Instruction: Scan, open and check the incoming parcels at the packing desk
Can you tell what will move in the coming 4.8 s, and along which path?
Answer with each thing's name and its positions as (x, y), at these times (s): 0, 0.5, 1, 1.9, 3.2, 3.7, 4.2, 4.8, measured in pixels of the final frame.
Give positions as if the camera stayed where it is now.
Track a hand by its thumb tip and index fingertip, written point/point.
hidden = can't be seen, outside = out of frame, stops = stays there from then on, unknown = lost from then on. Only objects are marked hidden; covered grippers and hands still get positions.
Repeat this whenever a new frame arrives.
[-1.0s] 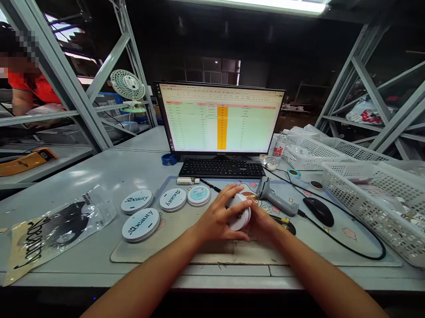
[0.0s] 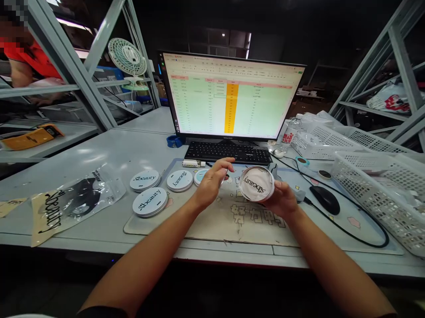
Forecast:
white round powder jar: (256, 184) (248, 185) (248, 188) (240, 189) (258, 225) (234, 197) (237, 205) (220, 192)
left hand: (228, 169)/(233, 172) (240, 188)/(243, 187) (240, 190)/(244, 187) (245, 185)/(247, 175) (269, 280)/(283, 277) (240, 215)/(235, 204) (255, 245)/(262, 229) (203, 213)/(203, 174)
right hand: (271, 180)/(248, 176) (252, 183)/(245, 174) (257, 182)/(246, 185) (243, 189)/(234, 185) (247, 231)/(241, 229) unknown

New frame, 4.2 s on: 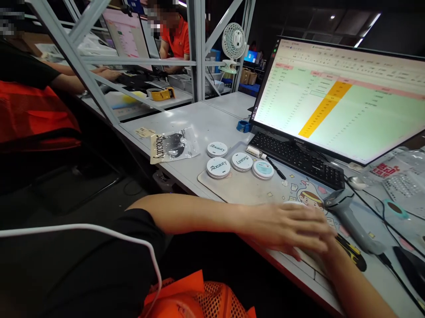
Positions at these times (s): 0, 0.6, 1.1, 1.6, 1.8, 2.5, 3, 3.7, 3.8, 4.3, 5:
white round powder jar: (296, 208) (283, 187) (261, 159) (268, 163) stops
white round powder jar: (242, 162) (242, 162) (242, 162) (241, 156) (285, 162) (292, 198) (290, 186) (274, 185) (290, 180) (283, 186) (290, 188)
clear and beige plastic pouch with black item: (173, 145) (173, 145) (170, 139) (223, 136) (232, 137) (222, 135) stops
left hand: (308, 254)/(320, 245) (265, 197)/(279, 165) (177, 146)/(176, 142) (218, 136)/(218, 138) (230, 128)/(230, 129) (298, 222)/(325, 194) (303, 171)/(302, 173) (299, 162)/(293, 180) (300, 174)/(296, 165) (307, 166)/(296, 174) (307, 176)/(298, 176)
right hand: (297, 207)/(285, 212) (289, 184)/(285, 174) (253, 159)/(257, 153) (239, 164)/(244, 156) (284, 167)/(295, 140) (305, 197)/(286, 189) (279, 198)/(284, 194) (272, 200)/(276, 193) (276, 194)/(291, 183) (280, 199)/(282, 194) (276, 201)/(292, 196)

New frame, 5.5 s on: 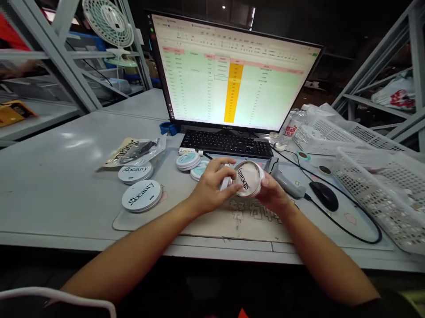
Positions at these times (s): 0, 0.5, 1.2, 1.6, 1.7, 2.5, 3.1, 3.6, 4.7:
white round powder jar: (248, 179) (251, 180) (243, 186) (237, 180) (229, 183) (226, 186) (233, 185) (224, 187) (255, 170)
left hand: (241, 182)/(235, 180) (234, 179)/(235, 182) (236, 189)/(240, 188) (224, 163)/(233, 165) (219, 159)/(234, 162) (224, 156)/(235, 167) (238, 180)/(242, 164) (224, 159)/(237, 166) (215, 156)/(209, 146)
right hand: (260, 179)/(245, 170) (259, 172)/(245, 174) (247, 182)/(248, 184) (238, 191)/(239, 178) (226, 204)/(231, 176) (227, 199)/(226, 193) (224, 205)/(231, 186) (224, 201)/(226, 197) (273, 158)/(244, 164)

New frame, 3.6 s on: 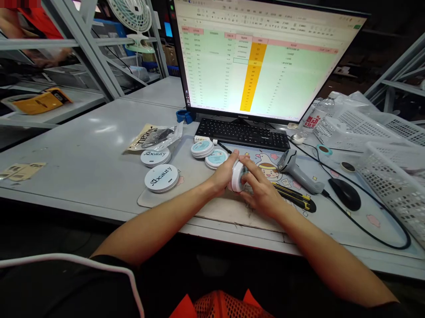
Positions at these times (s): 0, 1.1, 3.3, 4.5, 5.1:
white round powder jar: (238, 176) (271, 161) (202, 152) stops
white round powder jar: (161, 178) (161, 178) (175, 190) (244, 169) (261, 168)
left hand: (239, 147)/(251, 156) (230, 144)/(224, 133) unknown
right hand: (238, 189)/(240, 185) (292, 148)/(259, 154) (181, 188)/(190, 183) (254, 184)/(250, 162) (267, 169)/(259, 155)

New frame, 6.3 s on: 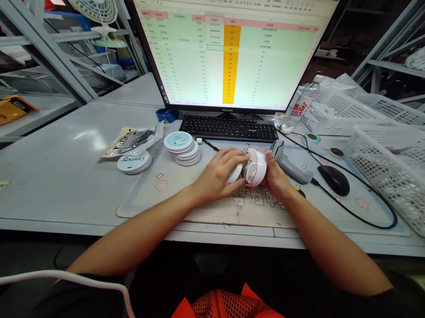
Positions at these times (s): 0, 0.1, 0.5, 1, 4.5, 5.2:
white round powder jar: (255, 168) (254, 171) (246, 170) (245, 166) (181, 137) (181, 137)
white round powder jar: (134, 162) (134, 162) (134, 162) (134, 162) (132, 183) (222, 167)
left hand: (246, 181)/(252, 160) (246, 183)/(254, 163) (246, 172)/(252, 163) (233, 151)/(239, 147) unknown
right hand: (266, 150)/(241, 160) (265, 151)/(241, 160) (257, 154)/(236, 164) (259, 161)/(240, 152) (125, 197)/(135, 177) (216, 179)/(223, 162)

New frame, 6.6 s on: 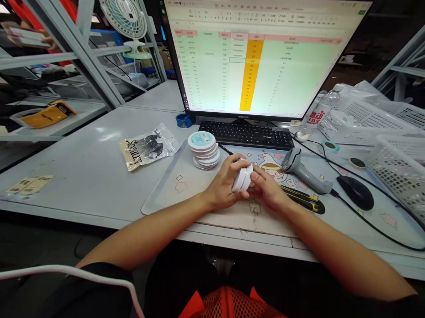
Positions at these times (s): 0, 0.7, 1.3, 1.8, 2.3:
white round powder jar: (242, 178) (253, 177) (247, 183) (253, 175) (257, 169)
clear and beige plastic pouch with black item: (147, 147) (147, 147) (147, 147) (147, 147) (117, 170)
left hand: (248, 197)/(251, 165) (247, 180)/(242, 177) (253, 194)/(263, 173) (187, 182)/(179, 156) (132, 183)/(134, 179)
right hand: (247, 176)/(241, 167) (263, 167)/(245, 169) (240, 177)/(231, 168) unknown

